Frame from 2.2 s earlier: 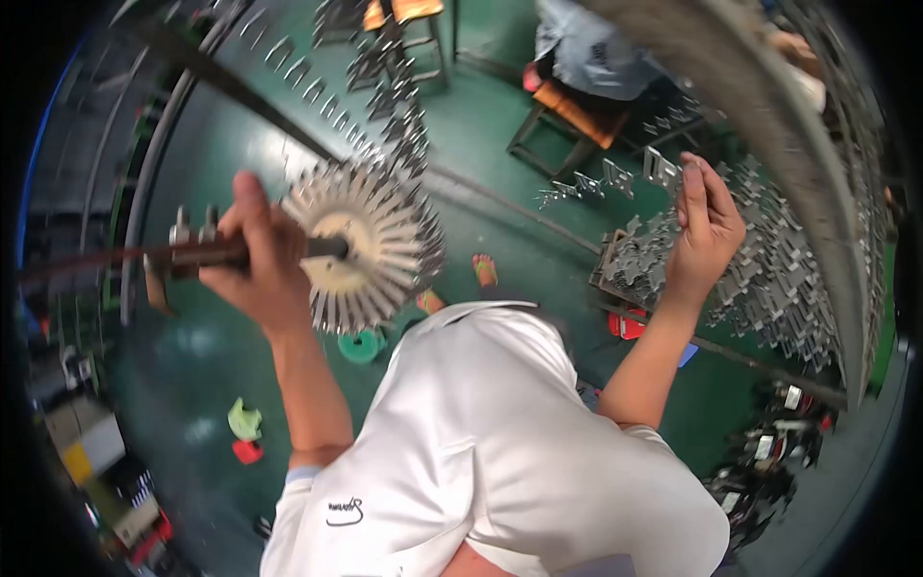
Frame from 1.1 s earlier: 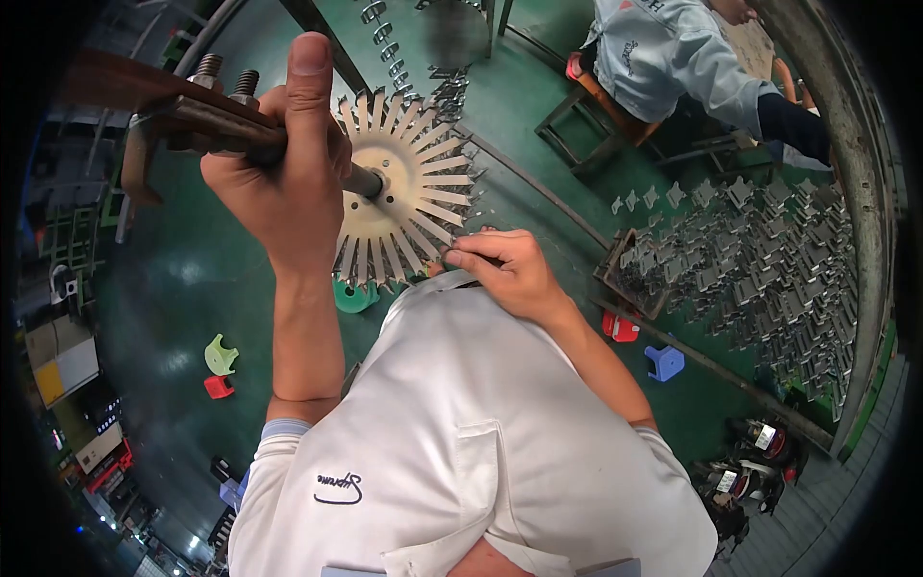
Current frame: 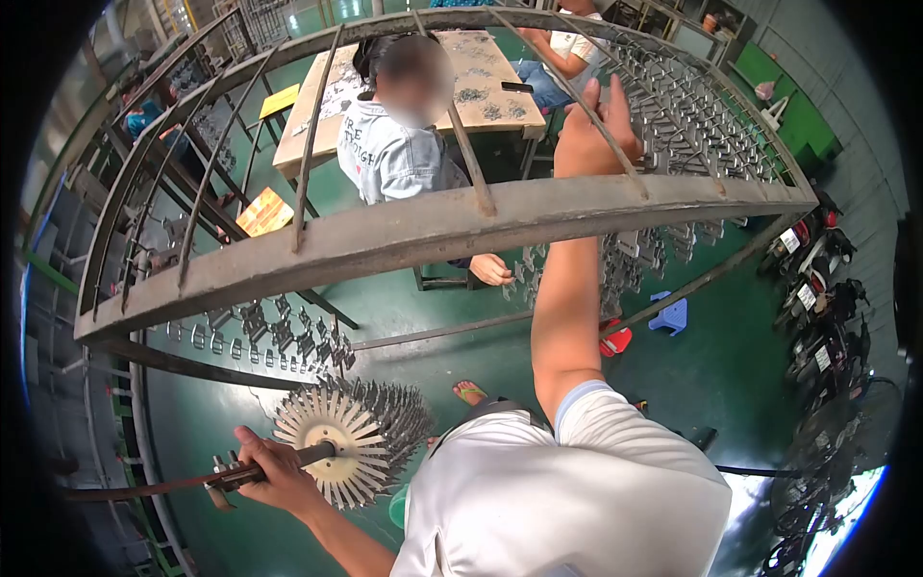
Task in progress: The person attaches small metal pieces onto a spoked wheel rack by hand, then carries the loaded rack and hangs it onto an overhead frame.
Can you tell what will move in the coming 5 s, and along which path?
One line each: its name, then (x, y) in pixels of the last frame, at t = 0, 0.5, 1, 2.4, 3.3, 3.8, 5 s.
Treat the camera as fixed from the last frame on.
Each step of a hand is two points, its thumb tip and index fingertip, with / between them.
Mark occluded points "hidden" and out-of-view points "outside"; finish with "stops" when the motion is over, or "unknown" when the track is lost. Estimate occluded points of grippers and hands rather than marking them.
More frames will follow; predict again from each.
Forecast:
spoked wheel rack with copper hook handle: (329, 449) (315, 436) (304, 433) (292, 461) (297, 469) (327, 447) (343, 436)
left hand: (236, 432)/(272, 462) (229, 416)/(262, 448) (227, 414)/(258, 444) (231, 424)/(270, 452) (233, 427)/(275, 455) (252, 422)/(286, 450) (290, 421)/(318, 448)
right hand: (589, 88)/(613, 82) (602, 73)/(611, 73) (562, 62)/(565, 62) (398, 437)/(391, 433) (389, 456)/(389, 452) (313, 474)/(295, 461) (579, 106)/(611, 99)

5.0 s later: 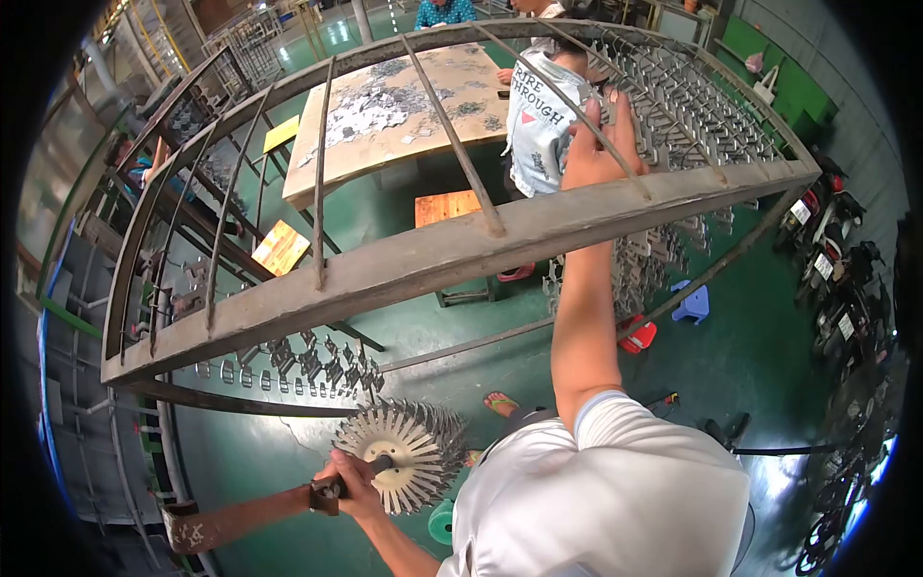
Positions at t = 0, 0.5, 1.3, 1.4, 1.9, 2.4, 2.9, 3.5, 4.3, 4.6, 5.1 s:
spoked wheel rack with copper hook handle: (387, 462) (374, 454) (366, 448) (365, 448) (367, 462) (383, 470) (397, 468) (403, 456) (518, 465) (605, 456) (711, 409)
string of small metal pieces: hidden (566, 138) (482, 279) (481, 282) (461, 381) (451, 434) (462, 440) hidden hidden hidden hidden
left hand: (332, 453)/(362, 476) (334, 445)/(358, 471) (320, 437)/(347, 464) (317, 435)/(345, 463) (312, 443)/(347, 481) (323, 458)/(358, 495) (336, 456)/(371, 493) (351, 437)/(379, 477) (515, 444)/(496, 478) (642, 438)/(615, 462) (723, 426)/(717, 377)
right hand: (589, 108)/(618, 98) (608, 92)/(621, 89) (532, 177)/(537, 163) (527, 209)/(526, 195) (471, 362)/(466, 360) (459, 437)/(455, 434) (469, 442)/(466, 435) (478, 440)/(469, 428) (466, 473)/(465, 460) (548, 439)/(551, 423) (707, 387)/(705, 389)

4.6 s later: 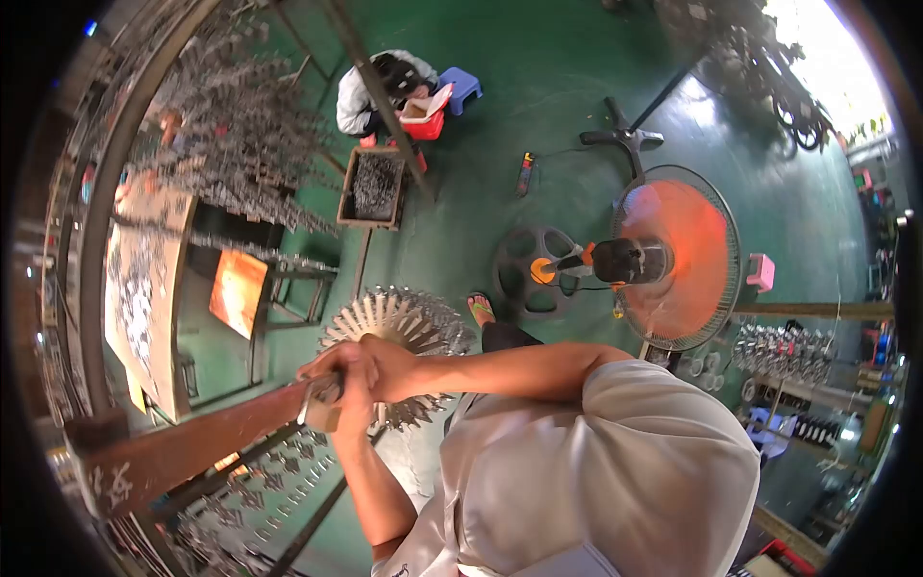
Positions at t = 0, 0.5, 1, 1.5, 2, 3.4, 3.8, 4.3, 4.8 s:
spoked wheel rack with copper hook handle: (387, 358) (454, 184) (537, 38) outside outside outside (724, 7) (761, 42) (788, 87)
left hand: (347, 339)/(364, 376) (441, 200)/(387, 168) (396, 314)/(390, 325) (421, 100)/(419, 110) (452, 49)/(448, 56) outside outside (690, 22)/(686, 18) (760, 92)/(758, 88)
right hand: (346, 393)/(334, 378) (415, 174)/(424, 174) (533, 6)/(537, 21) outside outside outside (732, 6)/(730, 4) (773, 46)/(767, 41) (799, 92)/(793, 83)

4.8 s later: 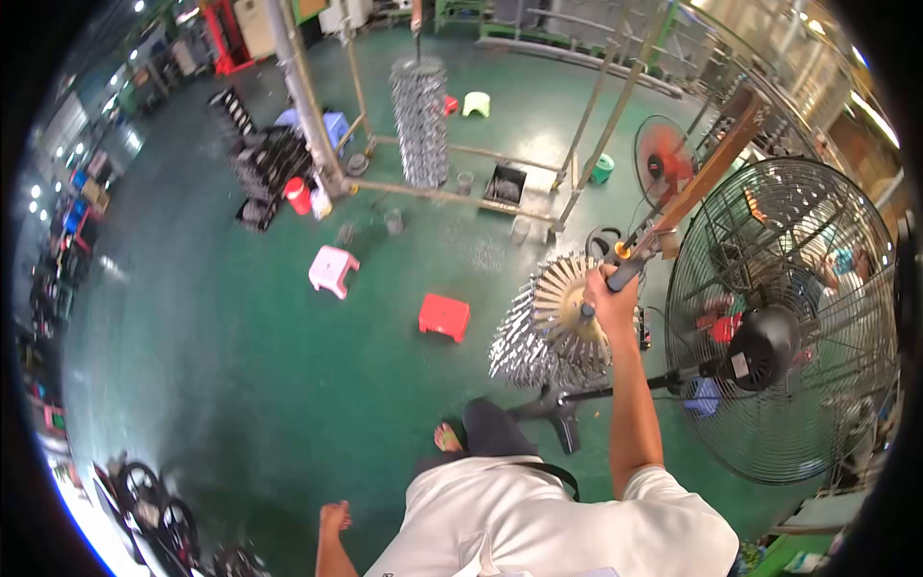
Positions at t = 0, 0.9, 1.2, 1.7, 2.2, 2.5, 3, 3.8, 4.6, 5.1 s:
spoked wheel rack with copper hook handle: (583, 310) (545, 173) (529, 155) (507, 111) (498, 102) (496, 107) (495, 109) (496, 102) stops
left hand: (346, 502)/(346, 511) (461, 59)/(456, 64) outside outside outside outside outside (422, 154)/(413, 164) (399, 194)/(397, 212) (336, 233)/(335, 249)
right hand: (590, 272)/(605, 293) (536, 114)/(541, 123) (521, 97)/(527, 105) (498, 61)/(502, 67) (491, 56)/(494, 61) (491, 61)/(493, 66) (489, 64)/(491, 70) (513, 133)/(515, 140) (477, 168)/(495, 178) (366, 168)/(374, 165)

